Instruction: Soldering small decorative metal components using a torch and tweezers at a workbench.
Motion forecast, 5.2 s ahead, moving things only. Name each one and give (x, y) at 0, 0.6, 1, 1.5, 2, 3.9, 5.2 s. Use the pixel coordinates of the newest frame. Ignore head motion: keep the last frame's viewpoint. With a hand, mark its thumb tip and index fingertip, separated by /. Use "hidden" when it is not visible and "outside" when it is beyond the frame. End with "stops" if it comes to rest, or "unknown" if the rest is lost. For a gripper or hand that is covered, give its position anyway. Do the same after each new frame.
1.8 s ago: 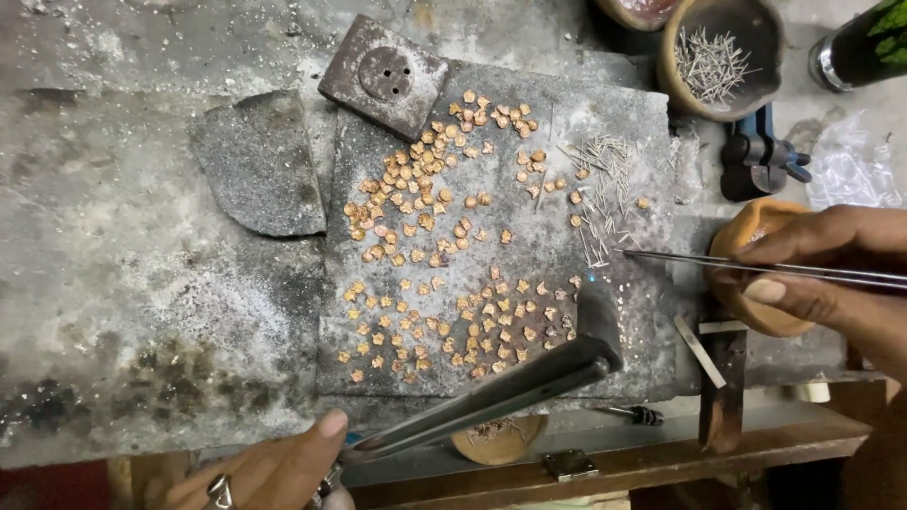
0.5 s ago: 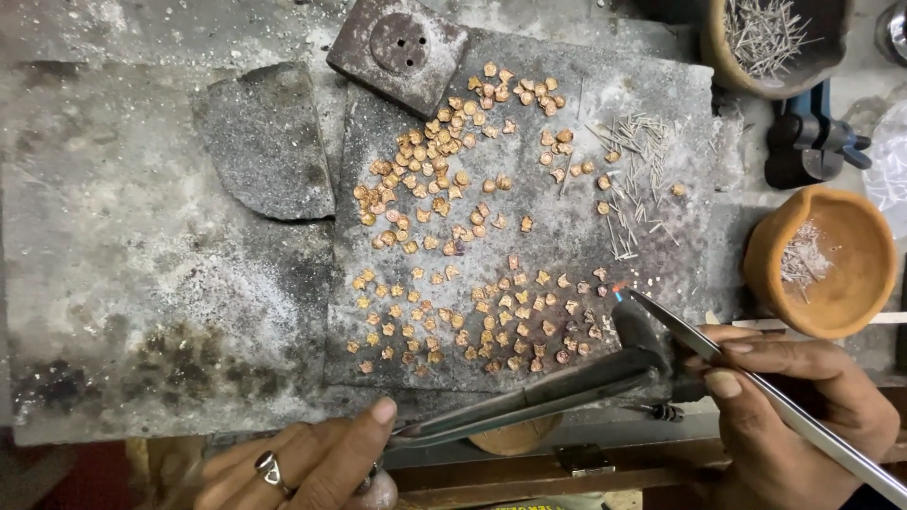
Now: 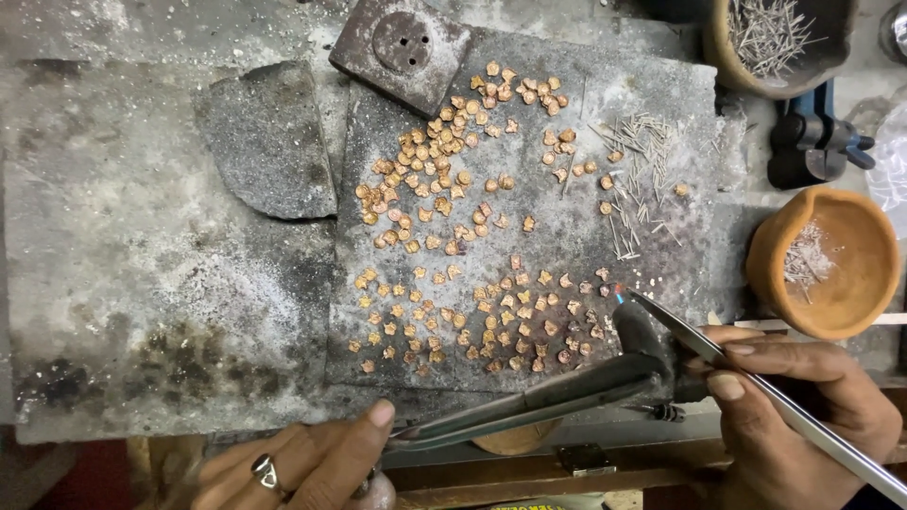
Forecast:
gas soldering torch: (531, 402) (482, 453) (490, 466) (492, 466) (485, 474) hidden (489, 409)
long steel tweezers: (772, 397) (740, 435) (738, 437) (738, 437) (734, 441) (731, 446) (823, 402)
left hand: (380, 456)/(379, 402) outside/(320, 437) (334, 501)/(332, 448) (337, 506)/(333, 449) (328, 505)/(328, 453) unknown
right hand: (717, 365)/(741, 355) (709, 434)/(721, 414) (701, 429)/(716, 413) (700, 430)/(713, 411) (699, 442)/(708, 414) (672, 440)/(695, 412) (792, 395)/(784, 398)

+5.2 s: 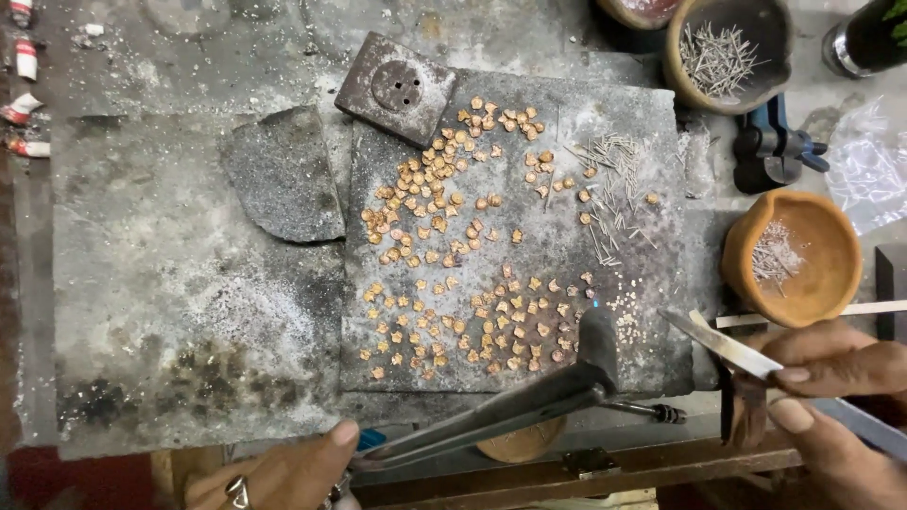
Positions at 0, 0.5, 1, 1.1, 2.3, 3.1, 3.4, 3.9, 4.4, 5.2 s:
gas soldering torch: (493, 412) (525, 399) (529, 399) (533, 398) (544, 404) (464, 466) (468, 460) (486, 460) (497, 457) (500, 451)
long steel tweezers: (794, 382) (763, 398) (758, 389) (758, 389) (749, 387) (696, 436) (680, 427) (678, 433) (672, 425) (671, 426)
left hand: (363, 505)/(347, 422) (401, 462)/(394, 402) (402, 456)/(394, 402) (407, 454)/(401, 403) (399, 444)/(402, 401) outside/(318, 468) outside/(321, 463) outside/(338, 462) (336, 507)/(348, 456) (335, 496)/(354, 450)
right hand: (765, 378)/(760, 381) (715, 376)/(732, 371) (708, 360)/(728, 362) (708, 368)/(730, 365) (717, 378)/(740, 370) (686, 444)/(699, 430) (670, 439)/(681, 419) (674, 458)/(675, 424) (662, 427)/(671, 418) (658, 424)/(670, 418)

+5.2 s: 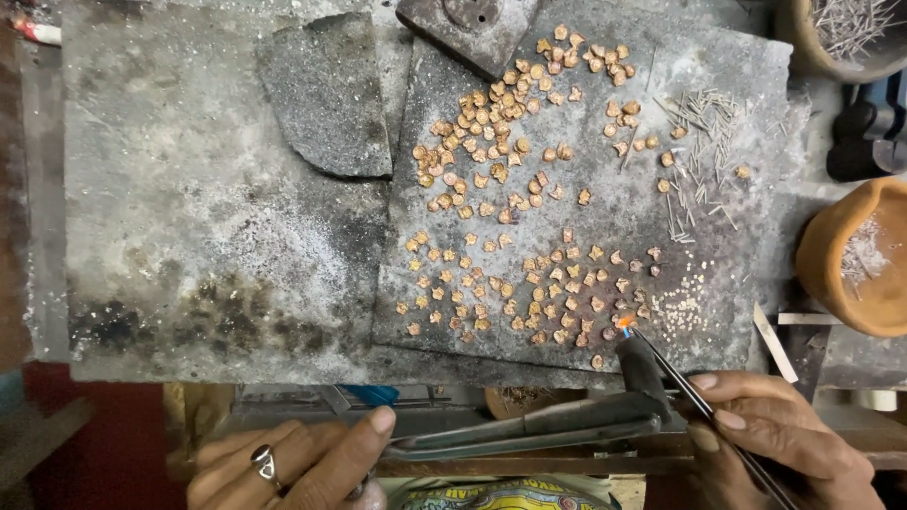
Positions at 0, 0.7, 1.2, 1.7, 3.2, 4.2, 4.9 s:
gas soldering torch: (539, 428) (534, 432) (455, 404) (417, 371) (476, 371) (547, 379) (574, 383)
long steel tweezers: (716, 421) (718, 420) (716, 417) (829, 402) (868, 361) (839, 407) (823, 399)
left hand: (357, 454)/(381, 408) (367, 468)/(374, 411) (325, 496)/(299, 408) (335, 444)/(304, 360) (371, 452)/(342, 348) (388, 422)/(399, 366) (424, 414)/(432, 367)
right hand: (699, 416)/(717, 413) (700, 414)/(720, 410) (692, 419)/(721, 408) (772, 392)/(806, 369) (787, 344)/(813, 310) (769, 375)/(792, 368) (765, 371)/(786, 366)

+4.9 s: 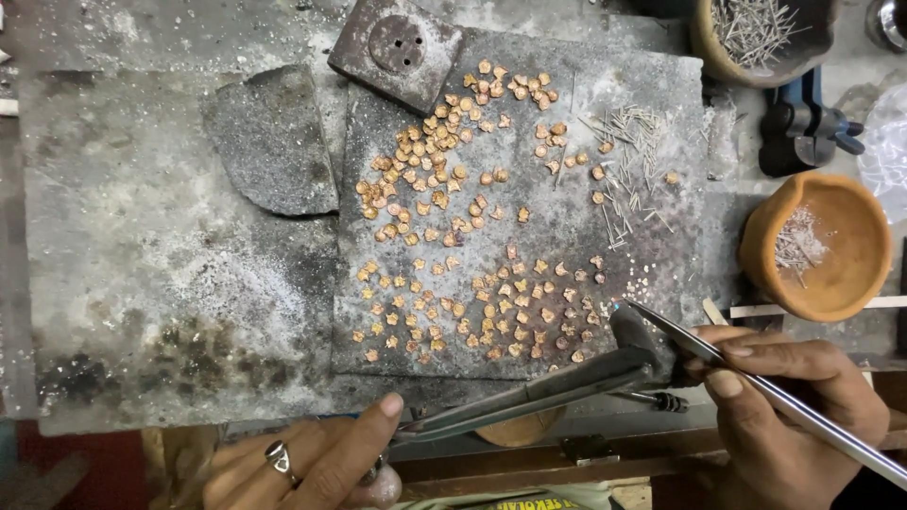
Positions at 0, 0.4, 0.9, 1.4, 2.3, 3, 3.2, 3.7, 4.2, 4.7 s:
gas soldering torch: (527, 397) (532, 392) (520, 400) (473, 464) (479, 465) (486, 463) (486, 463) (486, 455) (417, 435) (395, 389)
long steel tweezers: (768, 391) (765, 386) (764, 387) (730, 442) (709, 436) (710, 437) (710, 438) (710, 435) (715, 438) (810, 429)
left hand: (387, 440)/(386, 393) (385, 433)/(390, 388) (360, 449)/(368, 402) outside/(321, 453) outside/(334, 456) outside/(333, 458) outside/(334, 457) outside/(333, 450) outside/(269, 448) (293, 458)/(287, 387)
right hand: (714, 368)/(733, 362) (717, 367)/(737, 362) (721, 371)/(746, 367) (694, 431)/(711, 417) (666, 426)/(684, 414) (666, 430)/(684, 413) (666, 428)/(684, 410) (668, 427)/(685, 411) (661, 425)/(684, 407) (737, 395)/(754, 365)

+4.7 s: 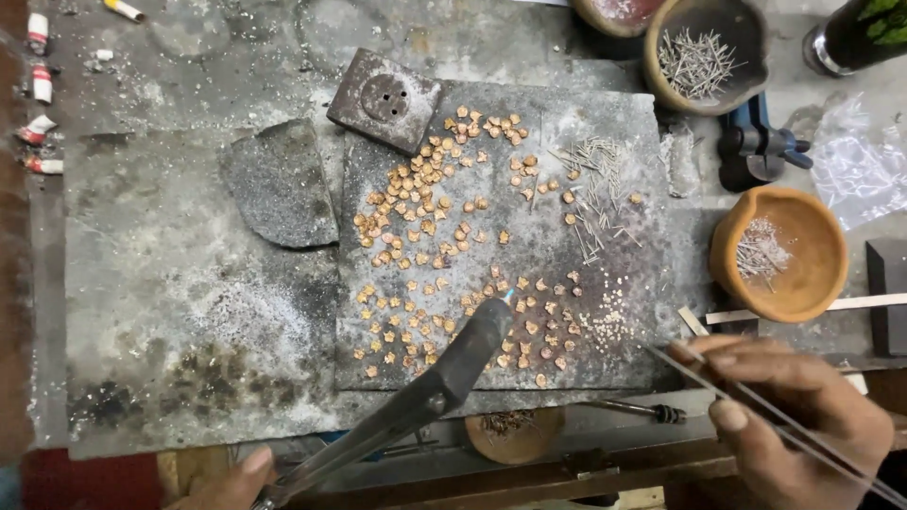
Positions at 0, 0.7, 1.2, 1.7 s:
gas soldering torch: (397, 415) (449, 397) (443, 388) (449, 384)
long steel tweezers: (772, 428) (771, 354) (761, 361) (790, 351)
left hand: (301, 487)/(295, 417) (318, 361)/(311, 320) (333, 345)/(328, 304) (349, 396)/(342, 328)
right hand: (707, 400)/(719, 372) (699, 322)/(714, 308) (679, 327)/(695, 312) (732, 344)/(753, 323)

